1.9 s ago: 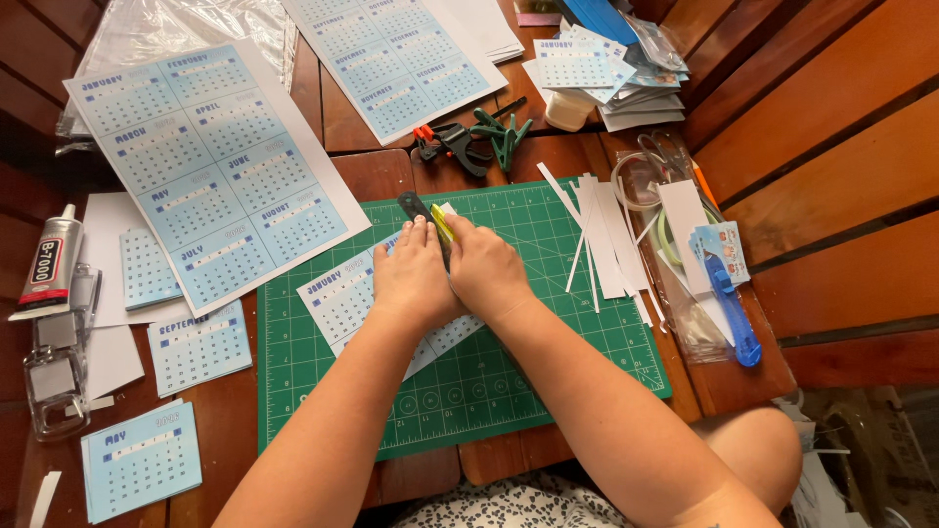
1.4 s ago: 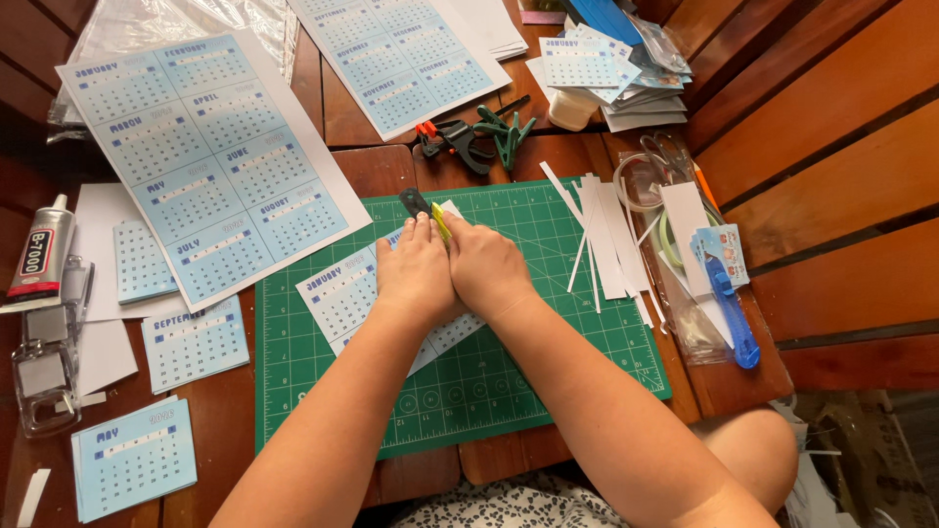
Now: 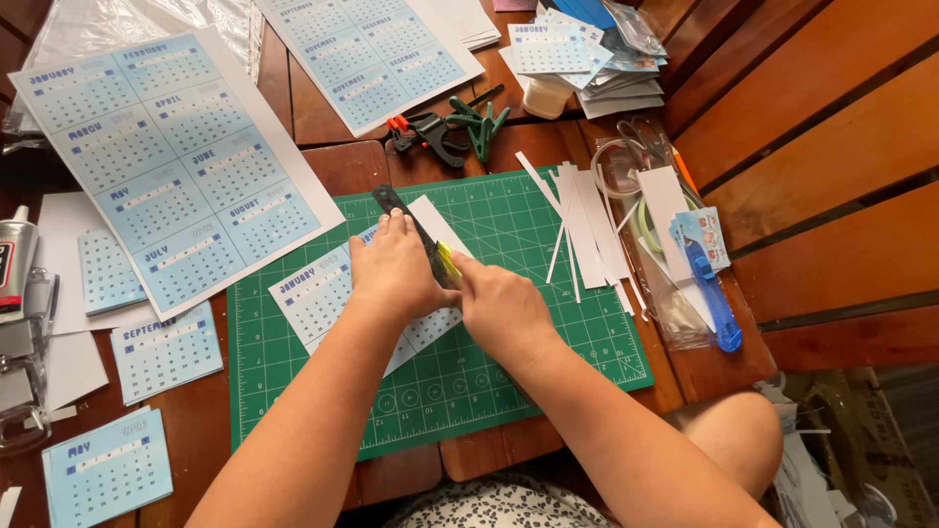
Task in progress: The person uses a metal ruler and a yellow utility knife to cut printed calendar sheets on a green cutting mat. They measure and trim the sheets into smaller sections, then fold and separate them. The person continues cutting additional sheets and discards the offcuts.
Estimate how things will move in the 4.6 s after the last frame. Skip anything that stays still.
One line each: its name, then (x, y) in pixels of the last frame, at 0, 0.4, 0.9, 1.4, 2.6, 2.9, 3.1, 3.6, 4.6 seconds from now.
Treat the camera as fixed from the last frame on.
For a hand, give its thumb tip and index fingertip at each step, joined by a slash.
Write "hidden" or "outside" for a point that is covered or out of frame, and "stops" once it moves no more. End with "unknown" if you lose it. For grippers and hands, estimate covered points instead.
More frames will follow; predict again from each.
yellow utility knife: (448, 263) (456, 273) (476, 300) (500, 326) (616, 384) stops
four-month blue calendar sheet: (332, 298) (332, 298) (332, 298) (332, 298) (332, 298) (332, 298) (362, 309) stops
left hand: (464, 293)/(405, 217) (471, 296)/(405, 218) (474, 301)/(407, 221) (470, 306)/(408, 221) (465, 303)/(398, 202) (391, 302)/(329, 234) (333, 317)/(277, 260) (337, 320)/(286, 271) (324, 319)/(287, 263)
right hand: (465, 284)/(453, 258) (471, 300)/(462, 273) (494, 329)/(480, 301) (514, 360)/(505, 321) (655, 353)/(666, 405) (645, 360)/(654, 403) (604, 370)/(611, 399) (550, 386)/(561, 409) (484, 420)/(476, 364)

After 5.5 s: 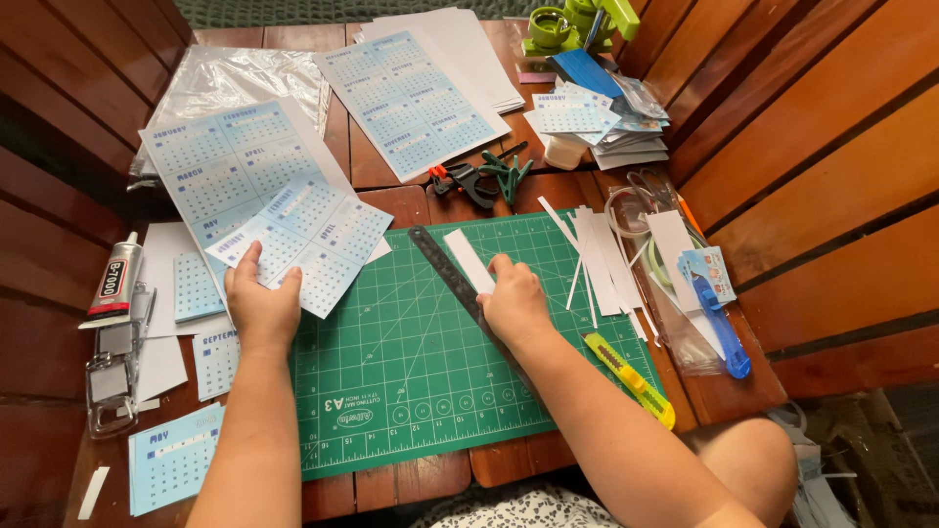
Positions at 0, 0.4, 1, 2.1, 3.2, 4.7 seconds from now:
bunch of white paper offcuts: (605, 263) (605, 263) (595, 252) (584, 236) (593, 226) outside
left hand: (294, 275)/(256, 247) (374, 301)/(339, 267) (383, 305)/(355, 273) (383, 305)/(356, 275) (383, 303)/(357, 276) (369, 293)/(346, 266)
right hand: (480, 301)/(493, 274) (482, 298)/(487, 272) (569, 262)/(631, 243) (578, 262)/(613, 248) (601, 257)/(607, 254) outside

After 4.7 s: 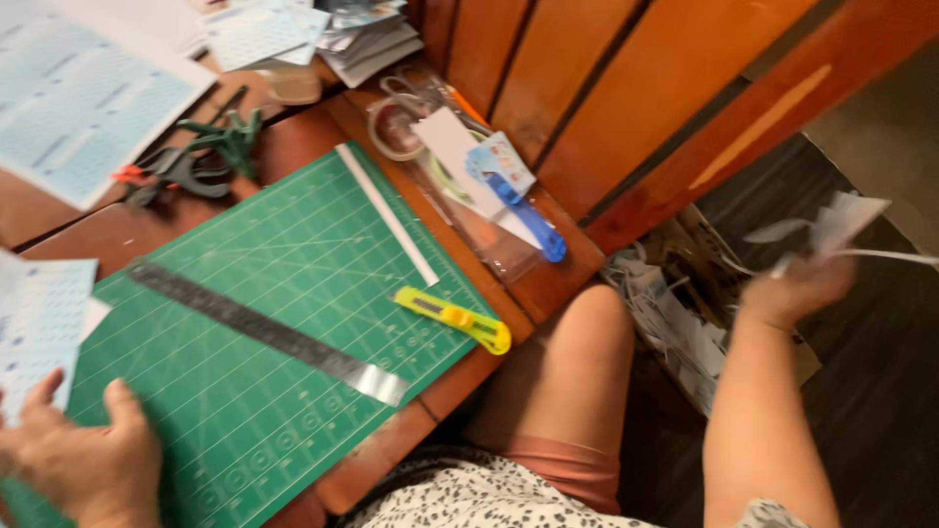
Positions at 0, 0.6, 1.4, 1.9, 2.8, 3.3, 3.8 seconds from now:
long narrow white paper strip: (387, 214) (387, 214) (387, 214) (387, 214) (413, 210) (709, 217) hidden
left hand: (113, 386)/(53, 373) (104, 390)/(85, 433) (125, 392)/(99, 429) (133, 386)/(72, 375) (118, 390)/(77, 380) (125, 392)/(81, 381) (127, 390)/(98, 376)
right hand: (817, 247)/(817, 236) (611, 286)/(627, 293) (625, 309)/(608, 296) (791, 256)/(784, 250) (428, 227)/(433, 229) (639, 249)/(646, 243) (711, 353)/(713, 344)

